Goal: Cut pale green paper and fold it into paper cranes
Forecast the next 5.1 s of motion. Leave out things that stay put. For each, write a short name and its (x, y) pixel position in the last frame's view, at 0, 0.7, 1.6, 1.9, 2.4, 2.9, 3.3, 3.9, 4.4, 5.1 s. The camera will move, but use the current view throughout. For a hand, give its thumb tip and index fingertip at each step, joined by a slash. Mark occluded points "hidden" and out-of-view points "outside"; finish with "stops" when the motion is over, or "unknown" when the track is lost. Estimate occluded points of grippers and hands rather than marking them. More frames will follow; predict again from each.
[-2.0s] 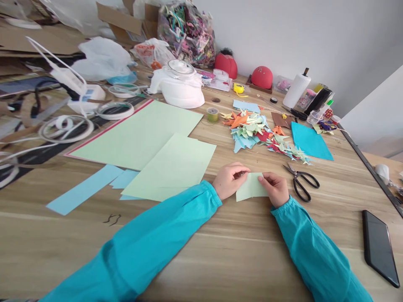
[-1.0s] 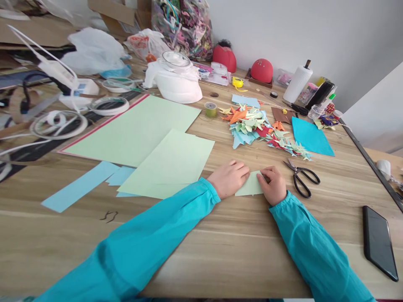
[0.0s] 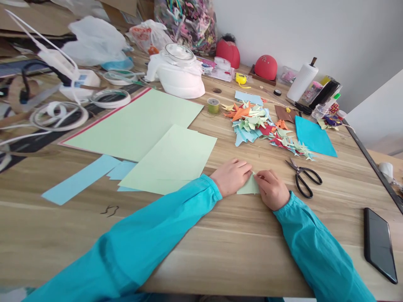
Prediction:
left hand: (249, 175)/(247, 175) (249, 175)/(248, 175) (249, 175)/(248, 173) (250, 175)/(251, 173) (249, 176)/(250, 173) (251, 180)/(255, 176) (251, 179)/(253, 178) (251, 183)/(253, 181) (251, 183)/(252, 181) (248, 185)/(257, 180)
right hand: (260, 181)/(250, 180) (259, 181)/(252, 181) (260, 181)/(251, 180) (261, 181)/(251, 180) (261, 181)/(252, 179) (261, 181)/(252, 179) (258, 180)/(253, 182) (255, 181)/(254, 175) (259, 190)/(264, 187) (259, 176)/(255, 176)

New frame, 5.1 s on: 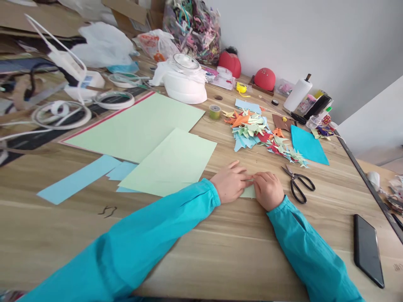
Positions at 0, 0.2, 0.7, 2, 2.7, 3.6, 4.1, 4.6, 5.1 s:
left hand: (245, 189)/(253, 185) (243, 185)/(251, 181) (245, 181)/(248, 180) (249, 180)/(249, 175) (248, 184)/(254, 188) stops

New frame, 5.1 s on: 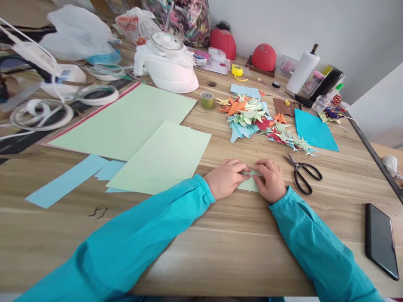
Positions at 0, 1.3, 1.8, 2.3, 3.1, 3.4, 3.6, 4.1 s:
small pale green folded paper: (250, 181) (250, 182) (249, 181) (244, 181) (258, 161) (253, 159) (251, 160) (251, 164)
left hand: (246, 179)/(251, 179) (247, 185)/(251, 178) (245, 193)/(250, 182) (232, 187)/(232, 191) (264, 153)/(257, 156) (261, 148)/(254, 154) (261, 150)/(250, 155) (261, 150)/(254, 157)
right hand: (255, 176)/(250, 169) (254, 175)/(250, 170) (253, 177)/(249, 171) (253, 177)/(248, 170) (261, 152)/(259, 159) (260, 149)/(261, 164) (258, 151)/(256, 165) (256, 154)/(253, 165)

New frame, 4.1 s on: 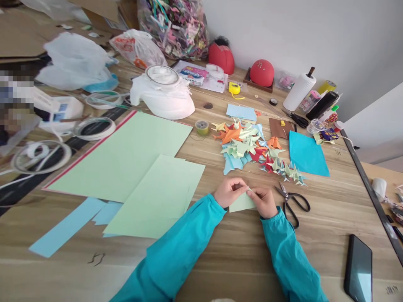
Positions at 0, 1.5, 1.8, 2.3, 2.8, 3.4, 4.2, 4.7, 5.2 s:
small pale green folded paper: (242, 200) (250, 195) (256, 192) (255, 180) (254, 180) (260, 184) (259, 184) (258, 185) (252, 183)
left hand: (252, 188)/(246, 192) (251, 184)/(244, 190) (256, 193)/(246, 200) (256, 190)/(252, 197) (257, 191)/(249, 199) (260, 198)/(252, 205) (259, 196)/(252, 204) (260, 197)/(252, 205) (259, 192)/(252, 200)
right hand: (247, 192)/(245, 199) (250, 190)/(253, 186) (256, 185)/(258, 181) (254, 185)/(254, 193) (252, 187)/(252, 191) (252, 187)/(252, 190) (252, 188)/(252, 189) (258, 183)/(255, 191) (253, 186)/(255, 197)

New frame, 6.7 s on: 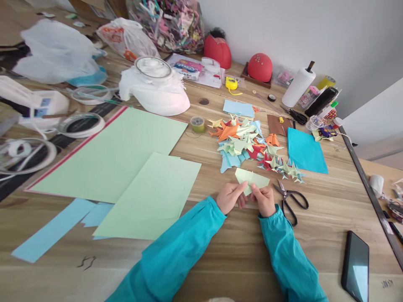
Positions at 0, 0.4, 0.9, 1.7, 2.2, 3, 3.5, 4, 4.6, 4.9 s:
left hand: (250, 182)/(246, 198) (250, 184)/(242, 195) (248, 184)/(241, 191) (242, 175)/(242, 189) (240, 174)/(243, 189) (253, 190)/(249, 186) (252, 189)/(249, 184) stops
right hand: (251, 184)/(251, 202) (245, 189)/(246, 200) (244, 189)/(245, 200) (243, 191)/(245, 200) (244, 190)/(245, 200) (254, 182)/(252, 198) (249, 184)/(251, 200) (247, 188)/(249, 203) (248, 187)/(250, 202) (247, 188)/(244, 192)

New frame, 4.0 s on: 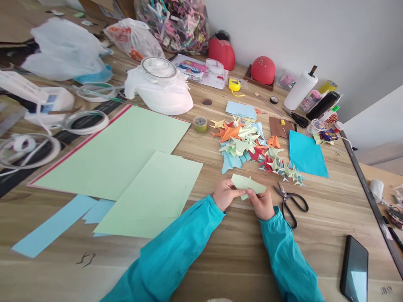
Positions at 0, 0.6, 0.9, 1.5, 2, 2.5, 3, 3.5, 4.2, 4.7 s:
left hand: (252, 191)/(250, 186) (254, 191)/(249, 182) (253, 193)/(250, 184) (253, 191)/(251, 185) (253, 191)/(249, 181) (250, 188)/(245, 178) (251, 188)/(246, 181) (242, 175)/(243, 185) (254, 192)/(249, 187) (253, 190)/(249, 186)
right hand: (248, 189)/(250, 204) (249, 188)/(250, 204) (248, 189)/(244, 193) (249, 189)/(248, 199) (263, 182)/(250, 199) (262, 183)/(252, 197) (247, 190)/(249, 204) (244, 191)/(248, 206) (252, 185)/(248, 203) (250, 187)/(251, 200)

